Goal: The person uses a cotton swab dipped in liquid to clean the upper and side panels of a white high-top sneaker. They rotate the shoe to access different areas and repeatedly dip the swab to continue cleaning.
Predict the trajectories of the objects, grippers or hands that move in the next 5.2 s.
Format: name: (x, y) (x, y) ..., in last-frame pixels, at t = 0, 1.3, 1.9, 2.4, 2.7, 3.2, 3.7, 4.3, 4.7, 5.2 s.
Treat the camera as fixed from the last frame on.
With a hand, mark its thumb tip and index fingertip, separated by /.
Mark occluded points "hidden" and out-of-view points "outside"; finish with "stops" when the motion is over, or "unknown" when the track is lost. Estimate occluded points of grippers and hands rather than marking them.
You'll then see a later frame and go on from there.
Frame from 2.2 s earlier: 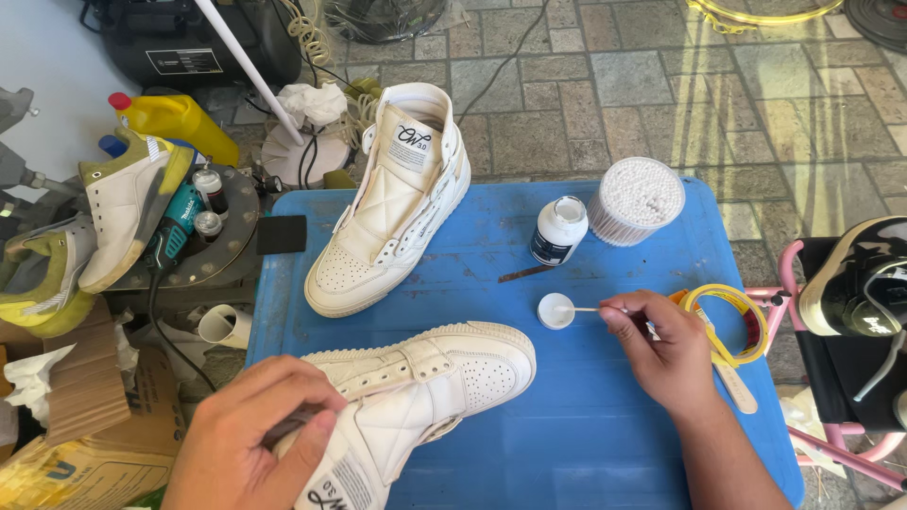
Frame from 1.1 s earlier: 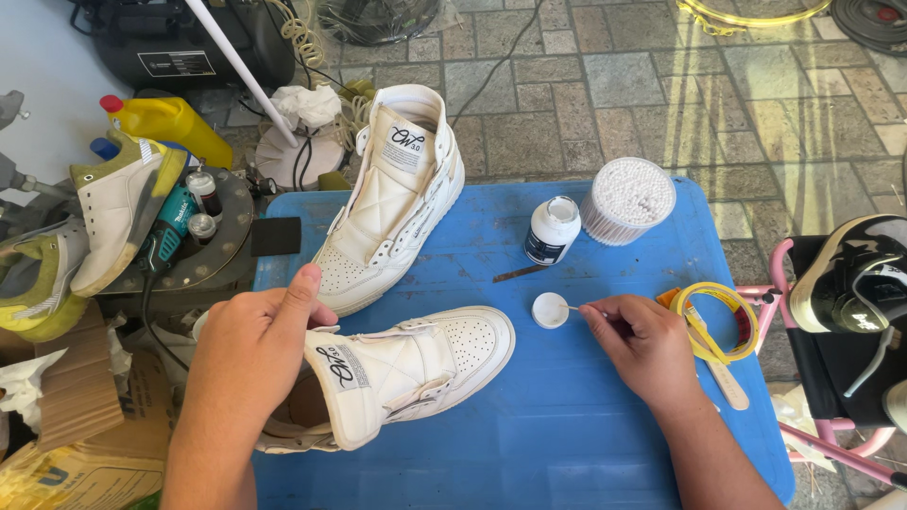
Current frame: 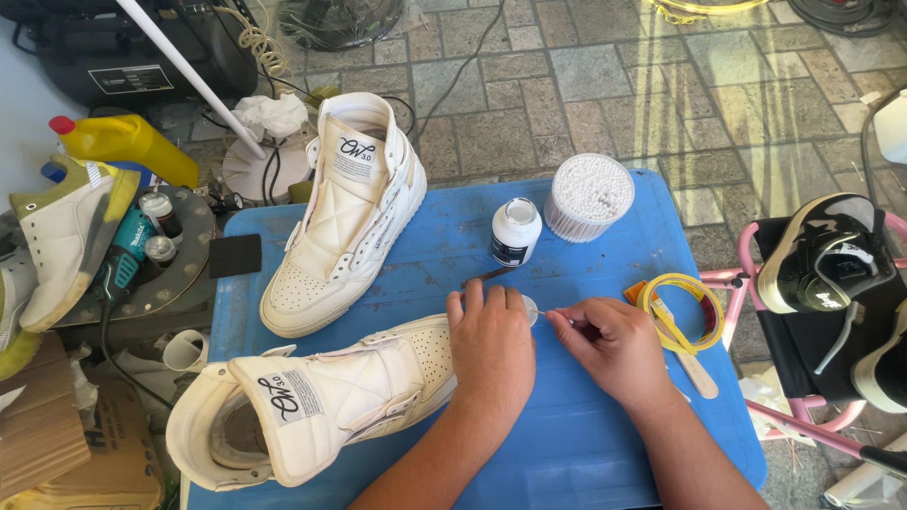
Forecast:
white high-top sneaker: (333, 401) (333, 401) (333, 401) (333, 401) (333, 401) (333, 401) (343, 394) (353, 412) stops
white cotton swab: (546, 313) (552, 322) (557, 311) (558, 318) (559, 316) (563, 305) (550, 315) (509, 351) (502, 357) (497, 351)
left hand: (521, 326)/(510, 294) (521, 336)/(541, 296) (523, 334)/(537, 296) (528, 333)/(532, 297) (531, 342)/(526, 303) (431, 417)/(403, 378) (245, 388)/(242, 342) (278, 418)/(269, 378) (276, 447)/(265, 406) (222, 473)/(256, 409)
right hand: (554, 321)/(568, 323) (557, 332)/(565, 323) (565, 318)/(575, 309) (568, 315)/(580, 316) (570, 307)/(570, 317) (581, 297)/(578, 310) (570, 307)/(563, 317) (533, 345)/(526, 341) (516, 359)/(518, 348) (515, 361)/(511, 348)

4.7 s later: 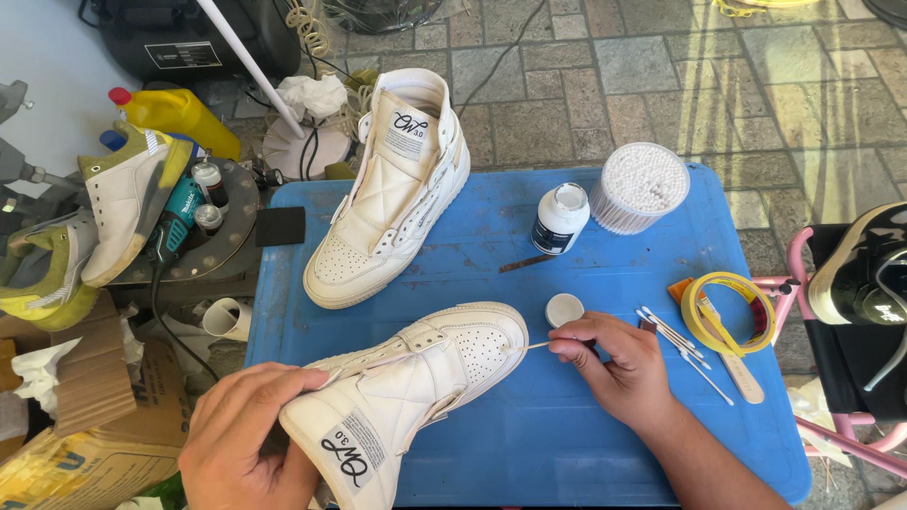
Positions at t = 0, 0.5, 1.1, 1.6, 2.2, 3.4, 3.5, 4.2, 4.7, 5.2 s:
white high-top sneaker: (393, 392) (384, 392) (379, 396) (379, 400) (382, 398) (369, 400) (367, 400) (383, 385) (388, 374) (388, 373)
white cotton swab: (541, 344) (537, 338) (535, 345) (532, 348) (533, 347) (502, 364) (501, 364) (597, 322) stops
left hand: (320, 413)/(312, 371) (273, 431)/(305, 373) (303, 377)/(310, 383) (318, 385)/(306, 396) (318, 385)/(305, 397) (317, 406)/(309, 413) (317, 406)/(309, 413) (313, 341)/(316, 350) (309, 320)/(321, 332) (309, 317)/(321, 328)
right hand: (556, 347)/(558, 336) (555, 349)/(552, 335) (557, 345)/(553, 338) (546, 356)/(548, 343) (548, 355)/(555, 341) (517, 376)/(521, 361) (515, 378)/(520, 362) (614, 332)/(630, 326) (596, 335)/(614, 339) (609, 335)/(626, 334)

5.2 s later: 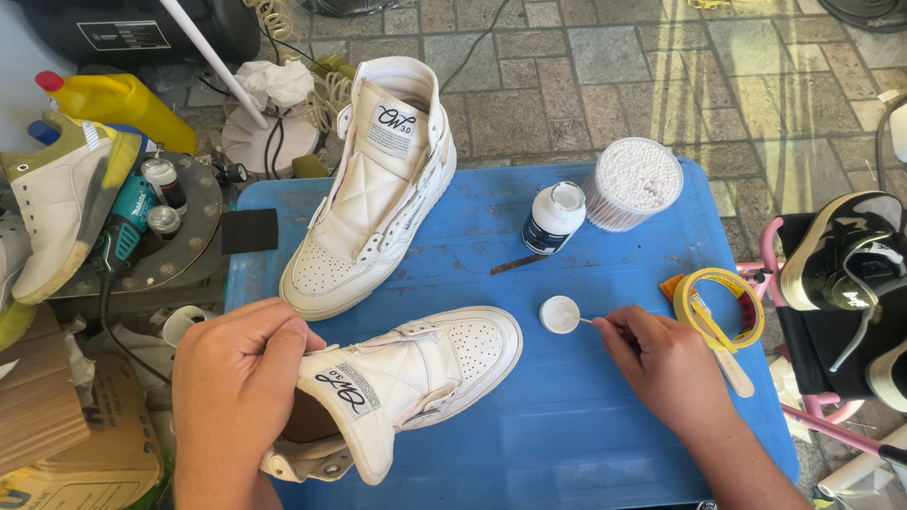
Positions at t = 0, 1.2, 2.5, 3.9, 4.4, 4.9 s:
white high-top sneaker: (385, 385) (380, 382) (362, 413) stops
white cotton swab: (587, 320) (488, 322) (472, 352) (468, 349) stops
left hand: (293, 329)/(306, 340) (410, 344)/(396, 326) (413, 380)/(388, 326) (412, 377)/(402, 325) stops
right hand: (600, 329)/(616, 328) (503, 327)/(508, 321) (490, 363)/(498, 345) (491, 350)/(500, 336) stops

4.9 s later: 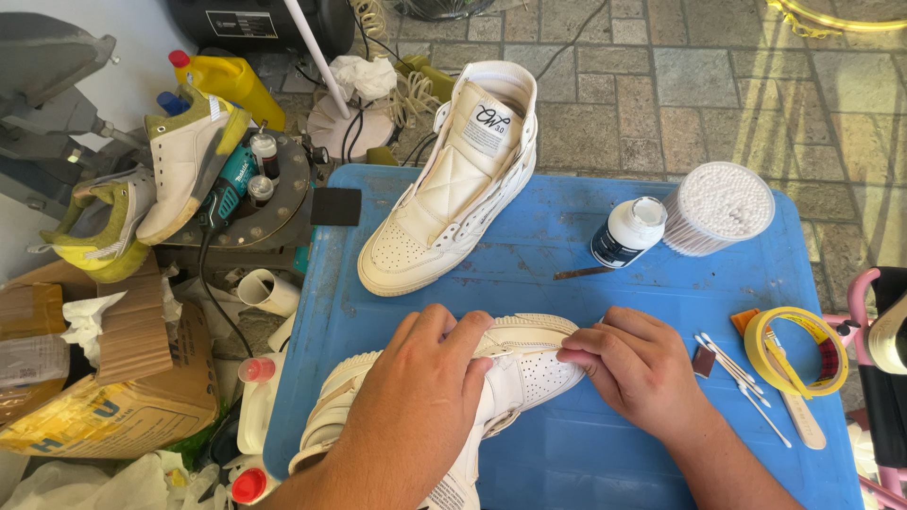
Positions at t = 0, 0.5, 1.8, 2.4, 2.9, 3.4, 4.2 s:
white high-top sneaker: (442, 397) (440, 400) (454, 402) (449, 370) stops
white cotton swab: (539, 350) (554, 362) (590, 319) (635, 302) (665, 310) (696, 305) (662, 326)
left hand: (487, 368)/(483, 324) (479, 376)/(479, 331) (448, 361)/(478, 325) (295, 292)/(332, 231) (299, 456)/(305, 397) (313, 495)/(307, 443) (510, 464)/(518, 424)
right hand: (564, 358)/(574, 344) (577, 364)/(586, 349) (608, 321)/(615, 316) (662, 308)/(667, 304) (693, 326)/(691, 322) (698, 320)/(697, 318) (681, 347)/(677, 325)

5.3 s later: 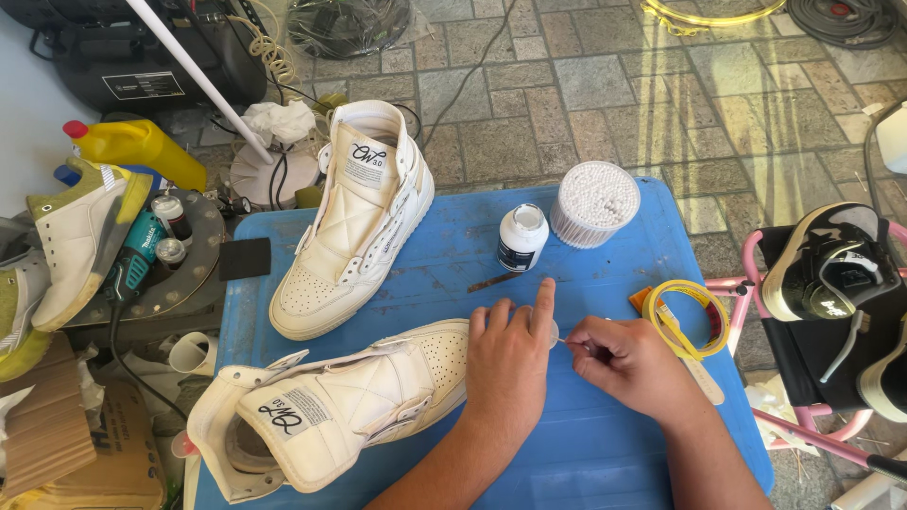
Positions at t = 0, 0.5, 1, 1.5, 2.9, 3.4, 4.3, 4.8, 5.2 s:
white high-top sneaker: (343, 404) (343, 404) (343, 404) (343, 406) (316, 474) (335, 463) (367, 436) stops
white cotton swab: (564, 340) (563, 331) (575, 302) (551, 316) (421, 404) (442, 399) (518, 395) (517, 385) (528, 382)
left hand: (544, 339)/(544, 281) (541, 452)/(527, 407) outside/(426, 506) (273, 390)/(259, 291) outside/(248, 489) outside/(256, 490) outside/(251, 448) outside/(251, 447) (227, 508)/(246, 439)
right hand: (574, 361)/(576, 349) (589, 335)/(584, 336) (605, 318)/(583, 302) (577, 328)/(558, 331) (442, 434)/(430, 410) (469, 402)/(464, 385) (538, 399)/(537, 382) (534, 390)/(534, 373) (545, 386)/(546, 372)

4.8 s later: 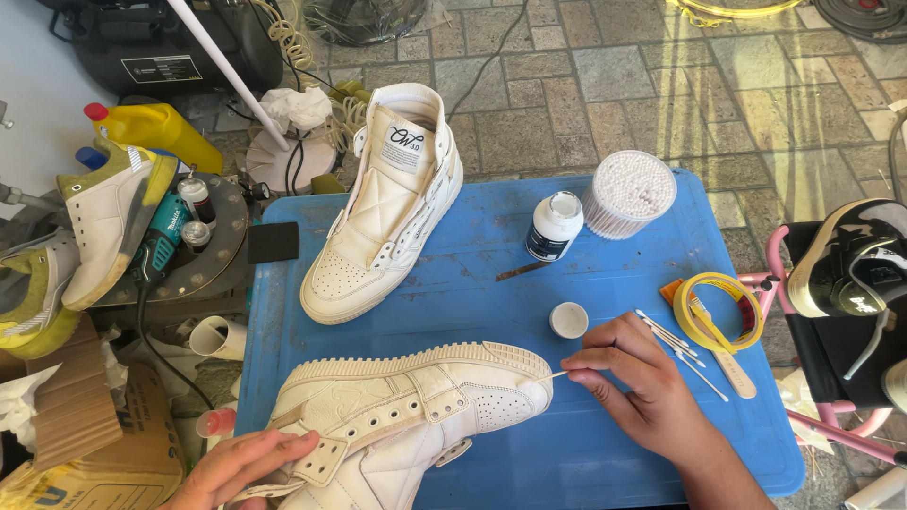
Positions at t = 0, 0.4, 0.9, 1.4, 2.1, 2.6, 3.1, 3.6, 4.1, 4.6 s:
white high-top sneaker: (394, 421) (393, 419) (396, 408) (395, 396) (393, 387) stops
white cotton swab: (553, 375) (564, 373) (606, 322) (602, 319) (599, 320) (604, 326) (615, 328) (616, 336) (611, 330) (607, 319)
small white bottle cap: (568, 320) (568, 320) (568, 320) (568, 320) (568, 320) (578, 331) (586, 331) (590, 330) (586, 331) (582, 326)
left hand: (264, 503)/(276, 431) (254, 490)/(272, 422) (269, 433)/(276, 391) (278, 376)/(280, 351) (320, 402)/(246, 358) (578, 343)/(596, 265) (589, 337)/(614, 276) (592, 342)/(620, 280) (598, 352)/(605, 272) (248, 378)/(237, 352)
right hand: (571, 381)/(571, 364) (581, 377)/(584, 363) (629, 336)/(629, 321) (609, 332)/(614, 322) (603, 330)/(607, 321) (611, 341)/(614, 329) (625, 344)/(629, 332) (633, 343)/(636, 338) (633, 329)/(630, 333) (633, 321)/(623, 323)

